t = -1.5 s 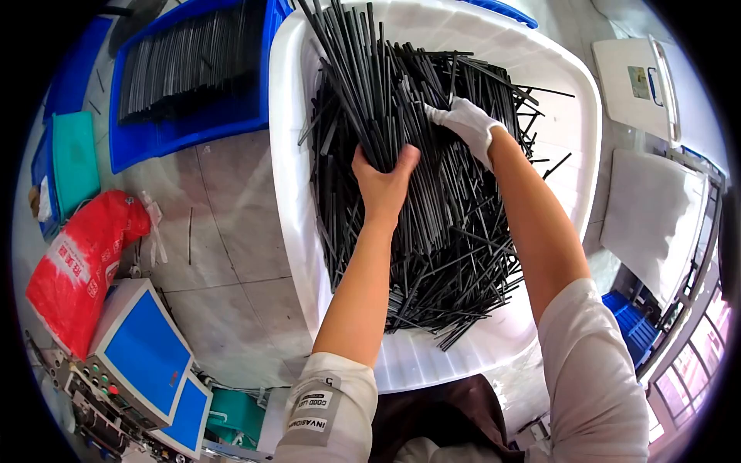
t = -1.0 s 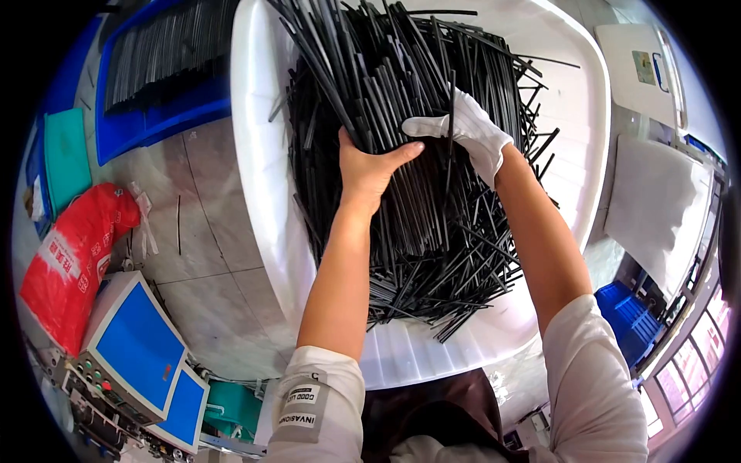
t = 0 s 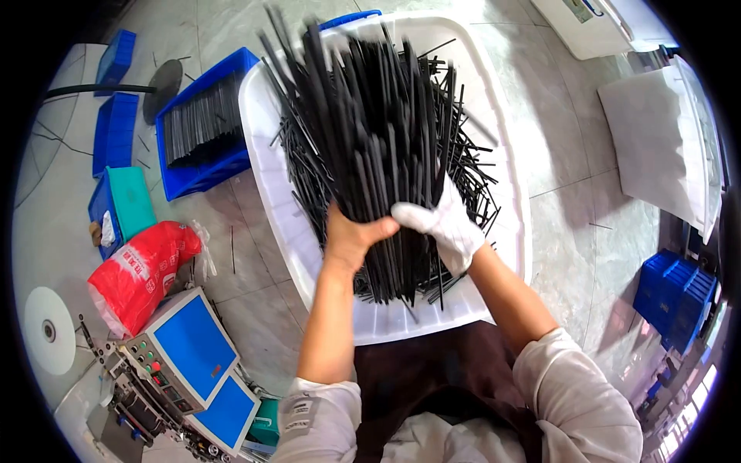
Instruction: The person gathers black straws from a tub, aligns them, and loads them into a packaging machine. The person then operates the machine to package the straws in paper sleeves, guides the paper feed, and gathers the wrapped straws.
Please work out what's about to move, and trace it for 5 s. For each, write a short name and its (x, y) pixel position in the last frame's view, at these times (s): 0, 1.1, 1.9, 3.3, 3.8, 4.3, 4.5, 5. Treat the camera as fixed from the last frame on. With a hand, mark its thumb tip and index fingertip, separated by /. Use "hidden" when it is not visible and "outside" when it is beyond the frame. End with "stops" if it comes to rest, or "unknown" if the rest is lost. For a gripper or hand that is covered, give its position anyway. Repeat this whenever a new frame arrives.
large bundle of black straws: (382, 174) (392, 208) (434, 284) (359, 276) (457, 255) (402, 291) (453, 326) outside
left hand: (402, 222)/(383, 181) (410, 235)/(396, 211) (452, 282)/(443, 276) (361, 274)/(359, 268) (470, 259)/(456, 253) (419, 298)/(408, 285) (480, 349)/(456, 316) outside
right hand: (397, 213)/(410, 155) (412, 252)/(406, 205) (456, 296)/(427, 259) (367, 288)/(341, 260) (481, 267)/(451, 235) (420, 314)/(394, 275) (476, 358)/(452, 317) outside

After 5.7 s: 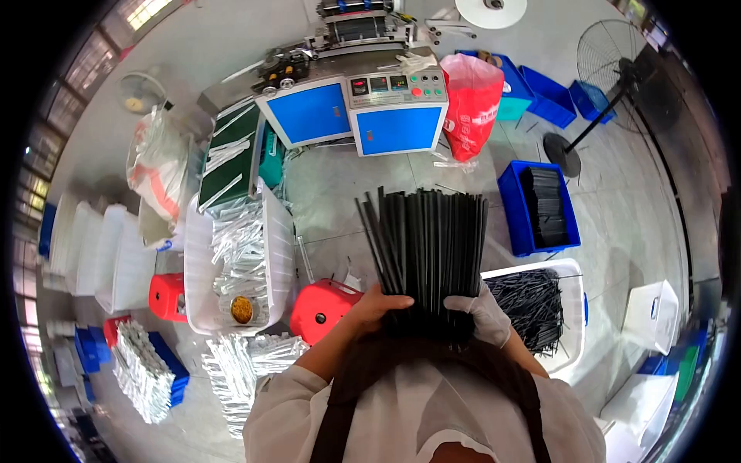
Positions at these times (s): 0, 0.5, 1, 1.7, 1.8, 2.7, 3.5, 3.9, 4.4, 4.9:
large bundle of black straws: (428, 266) (427, 124) (379, 58) outside outside outside hidden hidden hidden hidden
left hand: (413, 306)/(418, 277) (413, 153)/(414, 141) (395, 79)/(374, 73) outside outside outside (419, 107)/(416, 113) (425, 108)/(424, 112) (400, 96)/(398, 105) (332, 127)/(332, 134)
right hand: (451, 305)/(448, 274) (459, 146)/(445, 134) (388, 65)/(381, 64) outside outside outside (393, 92)/(387, 77) (406, 94)/(403, 82) (410, 63)/(411, 58) (368, 42)/(365, 41)

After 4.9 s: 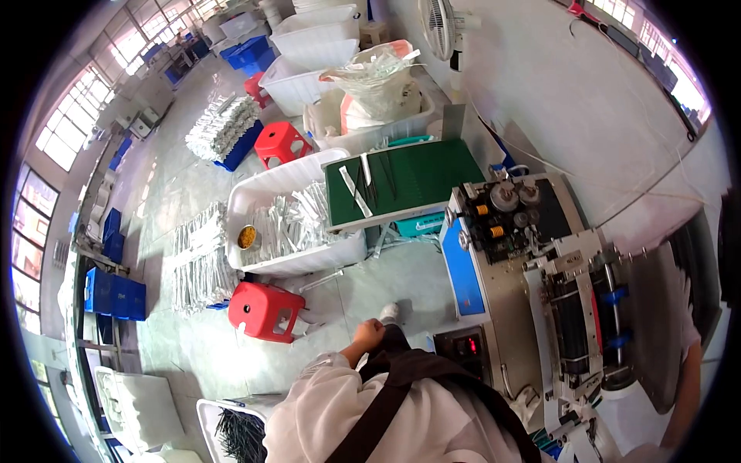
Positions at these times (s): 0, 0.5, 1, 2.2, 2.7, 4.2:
small handful of black straws: (375, 179) (375, 179) (368, 184) (363, 139) (355, 139) (267, 259)
white paper straw sleeve: (366, 169) (366, 169) (365, 164) (361, 119) (378, 98) hidden
left hand: (384, 327)/(380, 326) (364, 188)/(358, 186) (370, 175)/(355, 177) (361, 137)/(370, 139) (352, 134)/(365, 136) (269, 253)/(271, 255)
right hand: (509, 376)/(530, 360) (449, 237)/(469, 233) (374, 173)/(391, 159) (362, 99)/(361, 104) (380, 73)/(381, 75) (312, 197)/(334, 193)

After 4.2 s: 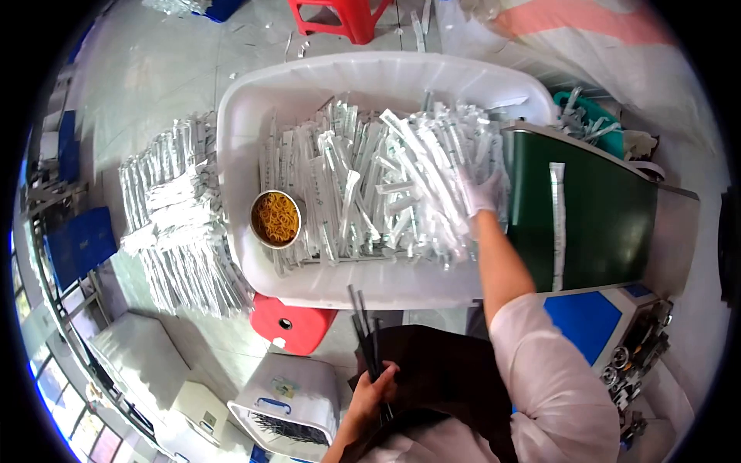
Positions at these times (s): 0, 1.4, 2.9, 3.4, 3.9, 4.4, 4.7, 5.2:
small handful of black straws: (370, 347) (377, 322) (388, 323) (384, 325) (381, 320) (383, 318) (378, 314) (374, 311)
bunch of paper-wrapped straws: (446, 174) (435, 155) (428, 189) (413, 196) (413, 196) hidden hidden hidden
single paper-wrapped straw: hidden hidden hidden hidden hidden (451, 207) (507, 205) hidden
left hand: (394, 369)/(397, 372) (393, 349)/(393, 352) (402, 348)/(403, 351) (398, 352)/(399, 355) (396, 348)/(396, 351) (397, 347)/(397, 348) (394, 344)/(395, 345) (391, 339)/(392, 342)
right hand: (459, 171)/(495, 170) (418, 184)/(456, 166) (427, 225)/(426, 210) (442, 171)/(439, 166) (448, 172)/(446, 169) (477, 216)/(478, 220) (520, 250)/(524, 252) (387, 157)/(433, 131)

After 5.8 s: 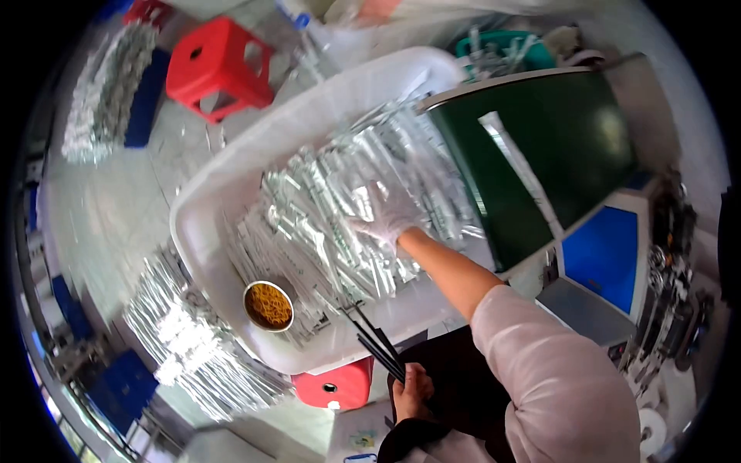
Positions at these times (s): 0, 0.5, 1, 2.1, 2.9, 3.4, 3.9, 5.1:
small handful of black straws: (380, 347) (465, 374) (653, 348) (672, 369) hidden hidden hidden (691, 385)
long paper-wrapped straw: (523, 174) (535, 170) (646, 249) (662, 355) hidden hidden hidden hidden
left hand: (410, 365)/(421, 372) (488, 379)/(494, 388) (656, 335)/(643, 315) (660, 390)/(650, 392) unknown
right hand: (360, 219)/(381, 178) (546, 191)/(547, 183) (662, 303)/(644, 310) unknown

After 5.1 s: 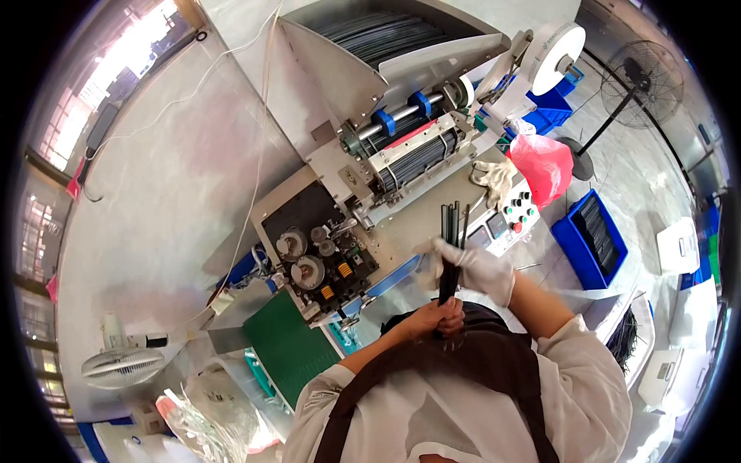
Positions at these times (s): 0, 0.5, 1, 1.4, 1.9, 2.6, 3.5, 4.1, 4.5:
small handful of black straws: (449, 269) outside hidden hidden hidden hidden hidden hidden hidden
left hand: (454, 298)/(447, 318) (451, 277)/(452, 277) (444, 240)/(446, 243) (407, 187)/(412, 186) (398, 183)/(401, 180) (403, 166)/(405, 160) (405, 175)/(408, 173) stops
right hand: (439, 243)/(422, 256) outside (422, 44)/(408, 32) (458, 157)/(450, 159) (436, 162)/(429, 165) (431, 161)/(430, 164) stops

